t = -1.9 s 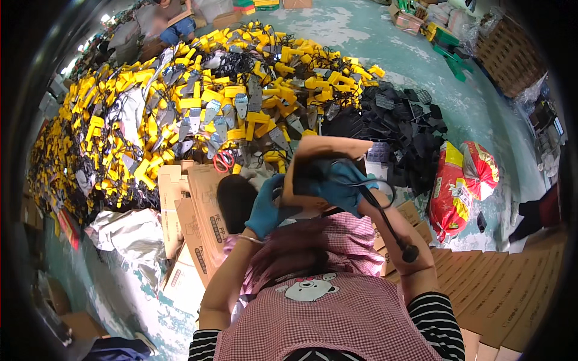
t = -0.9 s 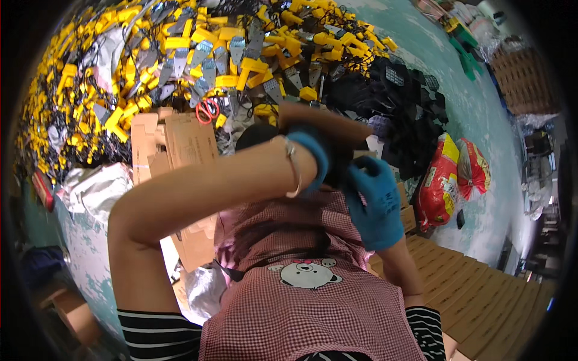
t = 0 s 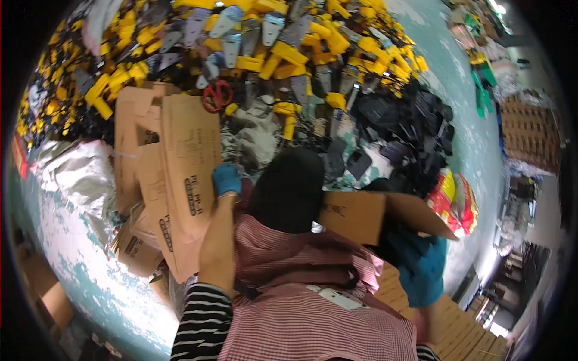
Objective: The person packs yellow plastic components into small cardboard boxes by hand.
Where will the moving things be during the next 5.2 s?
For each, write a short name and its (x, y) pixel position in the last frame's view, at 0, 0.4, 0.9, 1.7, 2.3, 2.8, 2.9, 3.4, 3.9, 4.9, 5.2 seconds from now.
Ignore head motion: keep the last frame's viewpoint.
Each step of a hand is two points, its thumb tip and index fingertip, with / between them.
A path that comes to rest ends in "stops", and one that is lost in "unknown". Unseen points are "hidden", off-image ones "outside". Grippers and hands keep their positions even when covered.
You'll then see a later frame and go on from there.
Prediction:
brown cardboard box: (379, 219) (426, 253) (464, 302) (474, 345) (479, 332) (469, 323) (471, 325) (470, 305) (463, 303) (442, 306) (440, 310)
left hand: (232, 169)/(231, 167) (330, 269)/(317, 245) (360, 260)/(386, 223) (345, 281)/(378, 256) (343, 262)/(365, 260) (359, 255)/(401, 255) (359, 256)/(402, 263) (382, 273)/(377, 205) (348, 268)/(370, 252) (390, 235)/(395, 227) (391, 239)/(397, 231)
right hand: (405, 257)/(395, 233) (430, 254)/(434, 237) (422, 221)/(429, 196) (388, 282)/(404, 254) (387, 266)/(397, 251) (404, 260)/(429, 250) (407, 261)/(433, 249) (392, 256)/(414, 242) (384, 267)/(394, 260) (361, 268)/(360, 265) (365, 272)/(363, 265)

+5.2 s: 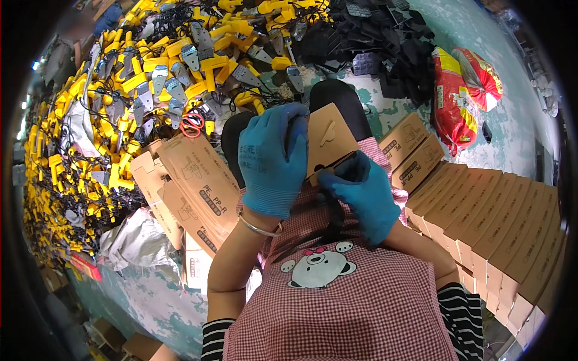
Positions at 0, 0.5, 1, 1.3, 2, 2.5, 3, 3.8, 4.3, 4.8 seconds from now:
brown cardboard box: (325, 143) (328, 153) (395, 45) (434, 144) (428, 158) stops
brown cardboard box: (185, 215) (185, 215) (185, 215) (185, 215) (185, 215) (182, 214) (150, 174) (299, 109) (281, 133) (299, 149)
left hand: (299, 123)/(301, 113) (306, 173)/(306, 132) (101, 114)/(84, 45) (216, 152)/(196, 126) (205, 208)/(193, 199) (202, 205)/(184, 210) (161, 207)/(152, 200) (286, 142)/(273, 105) (241, 141)/(244, 115) (275, 150)/(248, 121)
right hand: (321, 175)/(330, 172) (350, 176)/(336, 168) (373, 107)/(388, 68) (445, 146)/(442, 144) (390, 189)/(403, 167) (409, 185)/(407, 170) (385, 113)/(388, 90) (310, 61)/(325, 42) (313, 113)/(315, 76) (326, 139)/(328, 99)

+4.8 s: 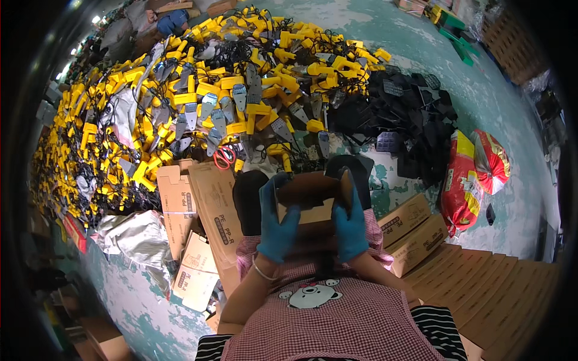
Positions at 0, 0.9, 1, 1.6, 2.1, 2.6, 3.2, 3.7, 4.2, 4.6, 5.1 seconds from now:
brown cardboard box: (312, 209) (312, 235) (311, 236) (219, 211) (269, 225) (265, 225) (241, 231) (236, 216) (250, 200) (277, 203) (304, 214)
black square stand plate: (362, 167) (362, 167) (362, 167) (362, 167) (357, 167) (352, 129) hidden hidden hidden hidden hidden
yellow pipe welding tool with grey blade: (257, 108) (257, 108) (257, 108) (257, 108) (257, 108) (257, 108) (257, 108) (268, 113) (314, 81) (433, 160) (352, 189)
left hand: (294, 205)/(279, 177) (309, 257)/(311, 225) (311, 259)/(306, 218) (168, 273)/(170, 258) (223, 235)/(212, 201) (231, 257)/(218, 227) (222, 258)/(208, 229) (208, 239)/(208, 230) (213, 226)/(211, 217) (239, 210)/(236, 184) (279, 218)/(282, 178)
right hand: (336, 206)/(346, 174) (328, 236)/(327, 205) (325, 233)/(327, 207) (412, 168)/(408, 160) (349, 172)/(354, 172) (364, 160)/(363, 151) (273, 161)/(263, 164) (249, 135)/(249, 141) (350, 119)/(355, 94) (503, 196)/(487, 183) (362, 181)/(359, 163)

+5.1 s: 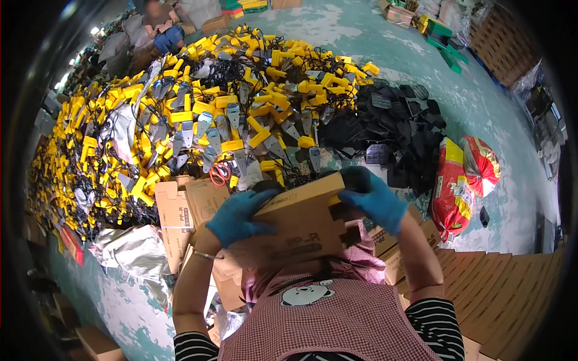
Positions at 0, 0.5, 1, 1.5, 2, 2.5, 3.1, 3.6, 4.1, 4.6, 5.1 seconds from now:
brown cardboard box: (294, 224) (331, 205) (303, 214) (314, 197) (322, 193) (332, 208) (325, 207) (313, 207) (307, 213) (314, 224) (306, 211)
small clear plastic bag of parts: hidden hidden hidden hidden hidden hidden (229, 203) (319, 209) hidden hidden hidden
left hand: (271, 229)/(273, 192) (296, 216)/(311, 169) (296, 242)/(283, 215) (333, 253)/(350, 238) (305, 236)/(302, 222) (258, 227)/(258, 224) (226, 210)/(224, 209) (305, 239)/(283, 198) (293, 216)/(280, 190) (295, 245)/(300, 212) (286, 229)/(296, 202)
right hand: (345, 190)/(342, 174) (411, 213)/(397, 197) (316, 223)/(320, 217) (334, 235)/(326, 205) (332, 237)/(329, 215) (360, 222)/(353, 208) (345, 232)/(342, 219) (350, 207)/(354, 177) (331, 206)/(332, 179) (348, 216)/(337, 204) (327, 224)/(314, 200)

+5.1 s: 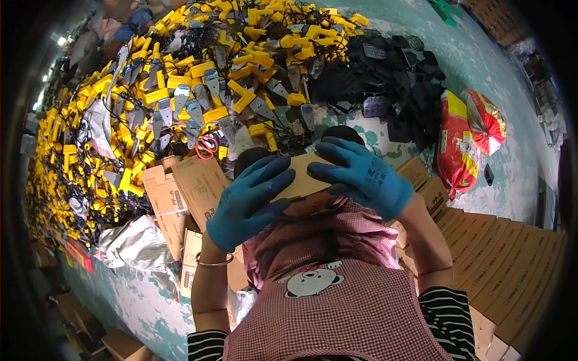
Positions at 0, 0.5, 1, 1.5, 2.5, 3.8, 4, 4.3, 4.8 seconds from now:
brown cardboard box: (305, 182) (310, 188) (303, 175) (313, 182) (320, 191) (304, 184) (304, 179) (310, 177) (321, 175)
left hand: (283, 207)/(292, 173) (291, 200)/(280, 156) (289, 189)/(264, 147) (297, 207)/(304, 176) (307, 185)/(307, 156) (293, 205)/(279, 167) (300, 175)/(268, 134) (305, 178)/(295, 145) (313, 179)/(295, 142)
right hand: (332, 196)/(315, 168) (340, 203)/(324, 175) (338, 196)/(327, 164) (331, 200)/(325, 185) (326, 222)/(325, 209) (346, 161)/(327, 148) (332, 169)/(323, 143) (351, 170)/(339, 144) (341, 198)/(346, 187)

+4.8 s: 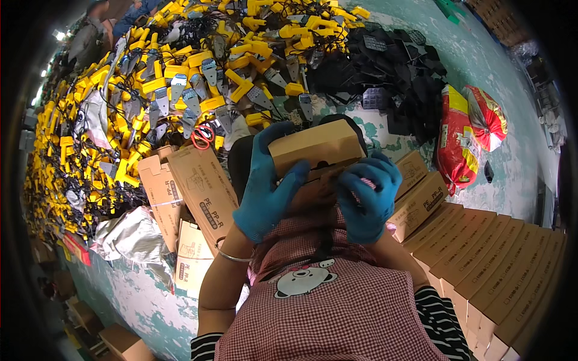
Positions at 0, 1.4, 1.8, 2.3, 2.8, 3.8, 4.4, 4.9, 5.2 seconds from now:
brown cardboard box: (316, 162) (303, 159) (308, 164) (303, 168) (308, 164) (313, 157) (305, 165) (304, 161) (297, 158)
left hand: (307, 166)/(289, 128) (280, 152)/(285, 138) (298, 173)/(288, 134) (301, 195)/(296, 155) (307, 206)/(289, 154) (303, 199)/(288, 153) (299, 202)/(279, 166) (298, 198)/(280, 177) (292, 196)/(279, 175)
right hand: (336, 187)/(342, 175) (328, 180)/(312, 164) (330, 200)/(320, 176) (323, 191)/(323, 178) (335, 195)/(325, 177) (341, 191)/(332, 173) (338, 189)/(325, 139) (326, 186)/(318, 149) (324, 178)/(314, 149)

